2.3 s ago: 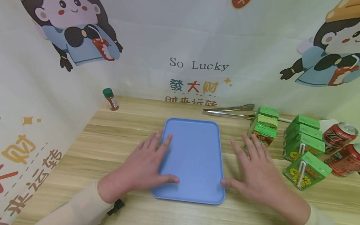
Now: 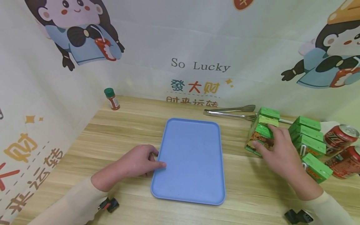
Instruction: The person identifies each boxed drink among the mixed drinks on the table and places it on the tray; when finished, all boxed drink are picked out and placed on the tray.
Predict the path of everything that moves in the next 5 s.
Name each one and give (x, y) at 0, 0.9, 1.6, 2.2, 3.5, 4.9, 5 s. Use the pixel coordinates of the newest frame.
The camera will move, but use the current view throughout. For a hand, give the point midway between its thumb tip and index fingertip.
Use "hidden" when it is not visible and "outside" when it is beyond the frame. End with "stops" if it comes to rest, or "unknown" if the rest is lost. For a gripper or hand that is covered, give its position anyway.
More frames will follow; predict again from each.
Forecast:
green and brown drink carton: (259, 139) (258, 142) (256, 142) (248, 140) (202, 125) (176, 120) (176, 120)
right hand: (251, 131) (250, 130) (248, 132) (238, 130) (194, 119) (169, 114) (169, 114)

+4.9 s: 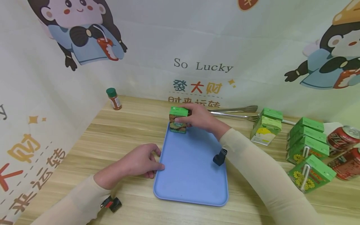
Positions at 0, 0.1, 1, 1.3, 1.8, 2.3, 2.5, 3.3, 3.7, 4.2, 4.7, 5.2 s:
right hand: (171, 114) (171, 114) (173, 112) (180, 114) (197, 122) (216, 129) (223, 130) (241, 124) (246, 124) (249, 124) (252, 123) (255, 121)

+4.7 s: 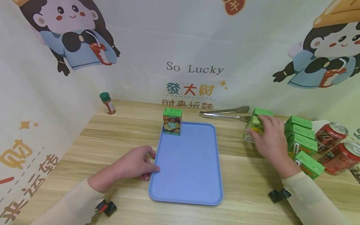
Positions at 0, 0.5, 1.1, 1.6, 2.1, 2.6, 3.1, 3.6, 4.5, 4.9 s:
yellow and white drink carton: (254, 129) (255, 130) (254, 132) (253, 133) (251, 133) (245, 135) (230, 134) (203, 135) (179, 135) (174, 135)
right hand: (244, 122) (247, 121) (246, 121) (245, 122) (243, 124) (237, 125) (221, 126) (194, 128) (172, 127) (166, 127)

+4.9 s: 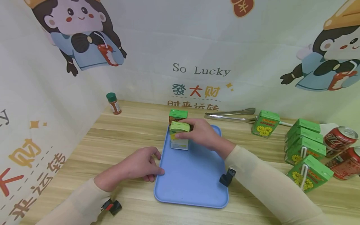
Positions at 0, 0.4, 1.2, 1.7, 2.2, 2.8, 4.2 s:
right hand: (172, 128) (169, 128) (172, 127) (184, 128) (206, 124) (225, 116) (248, 115)

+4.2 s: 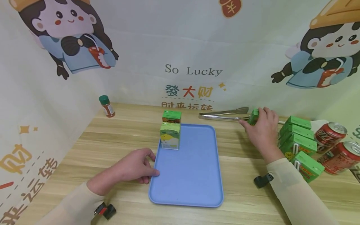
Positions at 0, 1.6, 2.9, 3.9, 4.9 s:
green chrysanthemum tea carton: (254, 117) (250, 124) (246, 126) (220, 130) (191, 147)
left hand: (155, 164) (155, 164) (155, 164) (155, 165) (153, 172)
right hand: (241, 114) (244, 113) (236, 114) (210, 121) (181, 138)

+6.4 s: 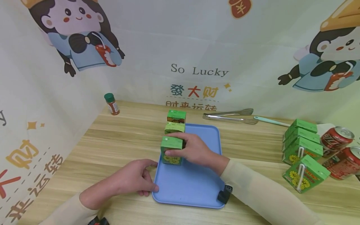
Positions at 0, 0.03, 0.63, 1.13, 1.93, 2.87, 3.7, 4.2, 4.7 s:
right hand: (162, 142) (162, 142) (162, 142) (167, 142) (183, 145) (216, 147) (250, 147) (270, 150) (282, 151)

